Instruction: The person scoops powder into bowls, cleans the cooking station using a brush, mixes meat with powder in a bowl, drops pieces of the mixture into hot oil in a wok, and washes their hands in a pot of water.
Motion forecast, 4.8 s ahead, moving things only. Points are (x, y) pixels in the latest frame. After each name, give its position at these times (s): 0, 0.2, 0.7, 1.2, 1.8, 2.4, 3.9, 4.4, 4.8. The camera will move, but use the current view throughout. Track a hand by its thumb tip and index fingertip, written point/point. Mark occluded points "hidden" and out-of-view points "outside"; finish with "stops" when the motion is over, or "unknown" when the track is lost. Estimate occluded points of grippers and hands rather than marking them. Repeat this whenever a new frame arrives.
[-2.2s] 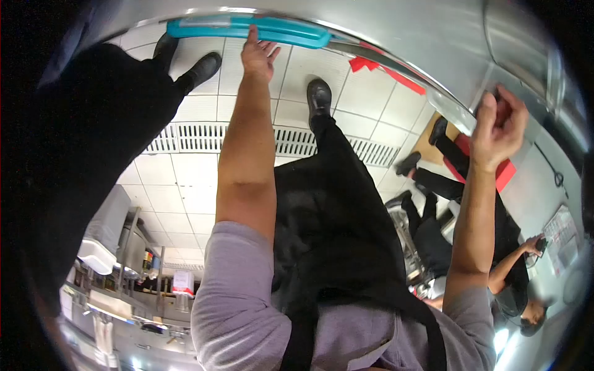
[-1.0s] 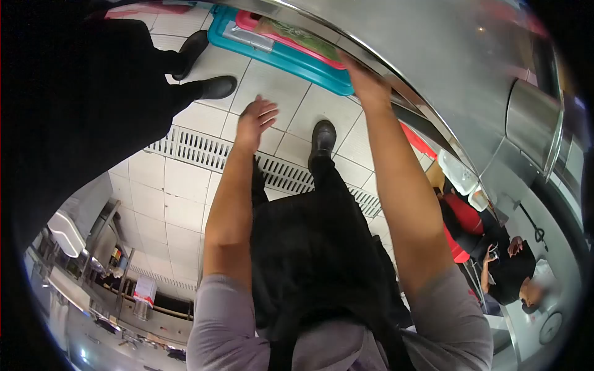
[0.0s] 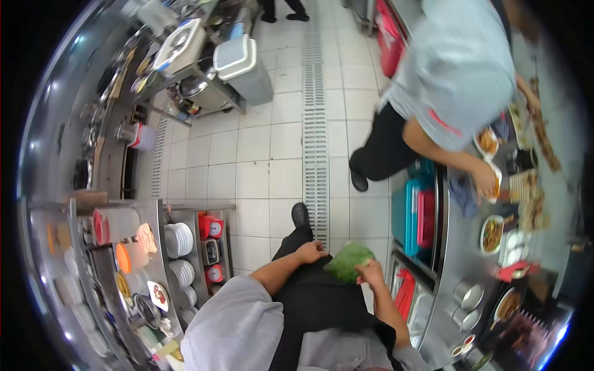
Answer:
bag of leafy greens: (350, 262) (329, 240) (233, 140) (171, 112) (128, 113) (117, 106) (151, 55) (185, 25) (198, 15)
left hand: (327, 253)/(321, 247) (317, 238)/(314, 228) (220, 151)/(214, 131) (160, 114)/(157, 116) (100, 117)/(98, 117) (134, 176)/(136, 180) (125, 100)/(126, 102) (129, 66)/(129, 67) (135, 55)/(135, 57)
right hand: (356, 266)/(358, 265) (325, 256)/(328, 253) (215, 150)/(217, 142) (158, 104)/(146, 92) (112, 107)/(112, 101) (109, 99)/(111, 94) (143, 49)/(147, 46) (174, 21)/(179, 21) (182, 26)/(186, 26)

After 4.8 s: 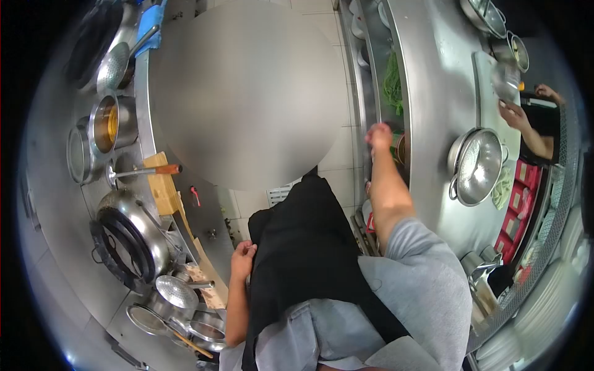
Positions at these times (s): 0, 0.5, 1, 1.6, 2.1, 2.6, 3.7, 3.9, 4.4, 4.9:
left hand: (255, 247)/(251, 243) (269, 284)/(266, 280) (312, 330)/(315, 326) (335, 338)/(339, 334) (384, 365)/(388, 362) outside (478, 368)/(479, 370) (476, 339)/(479, 336) (479, 328)/(481, 324) (480, 316)/(480, 313)
right hand: (372, 126)/(376, 122) (304, 210)/(304, 202) (272, 305)/(271, 301) (308, 356)/(309, 353) (312, 347)/(311, 345) (382, 349)/(382, 346) (445, 331)/(444, 328) (451, 331)/(451, 329) (440, 333)/(439, 331) (468, 326)/(467, 325)

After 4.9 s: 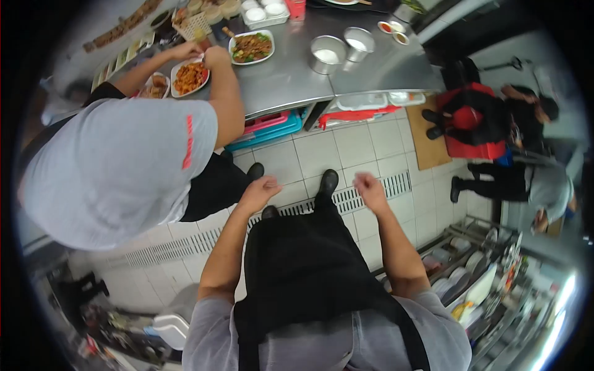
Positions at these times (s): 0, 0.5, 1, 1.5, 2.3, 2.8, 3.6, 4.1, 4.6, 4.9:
teal plastic storage bin: (267, 139) hidden hidden hidden (268, 170) (276, 170) (283, 179) (302, 192) (313, 177) (314, 181)
teal bin lid with pink tray: (266, 126) (268, 131) (269, 135) (270, 140) (263, 150) (280, 157) (285, 187) (307, 192) (316, 172) (315, 178)
left hand: (278, 187)/(275, 180) (288, 148)/(293, 155) (271, 130)/(284, 129) (244, 147)/(257, 142) (250, 180)/(261, 174) (322, 178)/(321, 178) (246, 181)/(250, 189) (275, 217)/(281, 222) (275, 186)/(273, 190) (278, 184)/(273, 188)
right hand: (355, 181)/(357, 177) (339, 79)/(343, 76) (339, 78)/(344, 77) (343, 79)/(344, 79) (339, 80)/(344, 78) (340, 83)/(347, 81) (343, 84)/(350, 78) (343, 84)/(349, 79) (337, 155)/(339, 148) (331, 147)/(337, 149)

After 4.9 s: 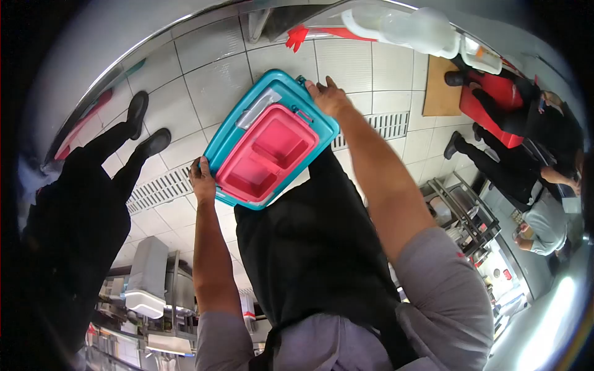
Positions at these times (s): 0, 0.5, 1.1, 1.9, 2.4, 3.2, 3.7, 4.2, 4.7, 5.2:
teal bin lid with pink tray: (266, 148) (267, 147) (282, 193) (207, 260) (214, 258) (211, 265) (214, 265) (212, 271) (217, 287) (212, 280)
metal scoop: hidden hidden (260, 138) (260, 142) (260, 138) (254, 138) (265, 146) (292, 155) (395, 196) hidden
left hand: (203, 158)/(200, 157) (202, 159)/(202, 158) (232, 232)/(213, 235) (196, 310)/(185, 317) (205, 311)/(190, 314) (210, 316)/(202, 328) (212, 315)/(203, 326) (210, 321)/(197, 330) (211, 325)/(197, 332) (210, 314)/(194, 317)
right hand: (304, 86)/(316, 85) (331, 81)/(332, 98) (350, 146)/(341, 145) (280, 137)/(281, 137) (275, 140)/(276, 139) (275, 134)/(271, 133) (296, 138)/(288, 135) (326, 152)/(321, 145) (429, 198)/(421, 178) unknown

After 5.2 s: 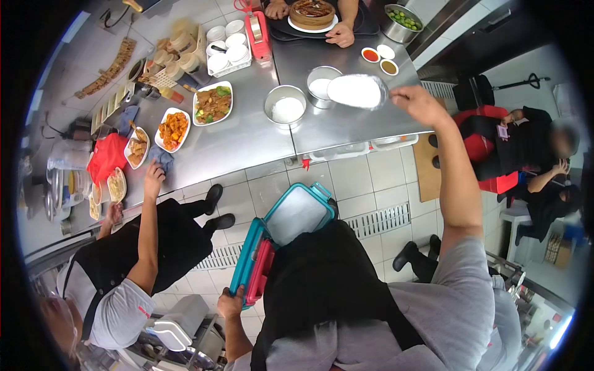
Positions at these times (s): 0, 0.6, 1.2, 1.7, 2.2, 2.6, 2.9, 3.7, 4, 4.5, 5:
teal bin lid with pink tray: (252, 264) (249, 253) (239, 254) (280, 240) (293, 224) (290, 222) (285, 220) stops
metal scoop: (358, 92) (346, 77) (317, 206) hidden hidden hidden hidden hidden hidden hidden hidden
left hand: (243, 288)/(231, 294) (232, 282)/(223, 291) (218, 281)/(211, 290) (243, 254)/(241, 259) (264, 226)/(256, 223) (261, 223)/(258, 223) (242, 181)/(240, 180) (219, 165)/(223, 164) (170, 186)/(174, 182) (256, 196)/(265, 200) (239, 220)/(245, 220)
right hand: (395, 99)/(392, 93) (370, 73)/(372, 70) (340, 214)/(339, 209) (313, 215)/(319, 206) (319, 209)/(331, 203) (317, 208)/(326, 201) (330, 162)/(332, 155) (329, 132)/(333, 128) (326, 130)/(329, 127) (323, 135)/(328, 131) (310, 191)/(312, 182)

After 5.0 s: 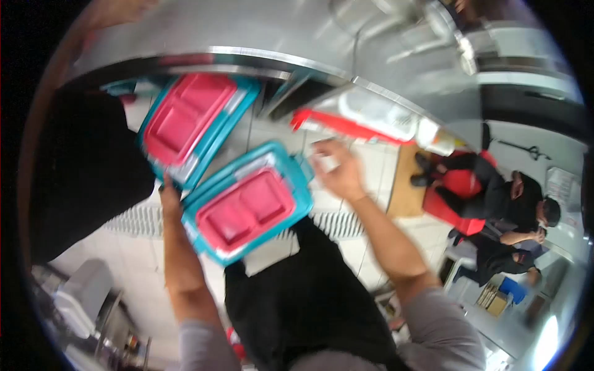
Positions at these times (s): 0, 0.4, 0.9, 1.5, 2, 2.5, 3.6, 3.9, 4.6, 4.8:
teal plastic storage bin: (246, 204) (253, 207) (267, 231) (274, 233) stops
teal bin lid with pink tray: (245, 206) (250, 208) (267, 234) (276, 254) (276, 254) (276, 254) (276, 254) (276, 254) hidden hidden
teal plastic storage bin: (200, 130) (202, 130) (201, 135) (211, 149) (220, 159) (244, 179) stops
teal bin lid with pink tray: (191, 121) (194, 122) (196, 130) (208, 145) (218, 159) (240, 162) (246, 246) (269, 270) (263, 260) (263, 260)
metal scoop: hidden hidden hidden hidden hidden hidden (231, 169) (231, 169) (246, 175) (237, 175)
left hand: (166, 173)/(176, 177) (174, 179)/(180, 185) (186, 198)/(190, 199) (213, 207)/(233, 197) (197, 185)/(180, 193) (241, 203)/(237, 207) (189, 286)/(197, 278) (218, 304)/(226, 300) (222, 291)/(235, 293) (221, 289)/(234, 291)
right hand: (319, 159)/(328, 145) (297, 184)/(308, 173) (318, 217)/(320, 211) (328, 210)/(336, 195) (262, 198)/(270, 188) (318, 166)/(320, 154) (310, 194)/(310, 188) (281, 182)/(278, 173) (269, 163)/(267, 157) (252, 168)/(252, 162)

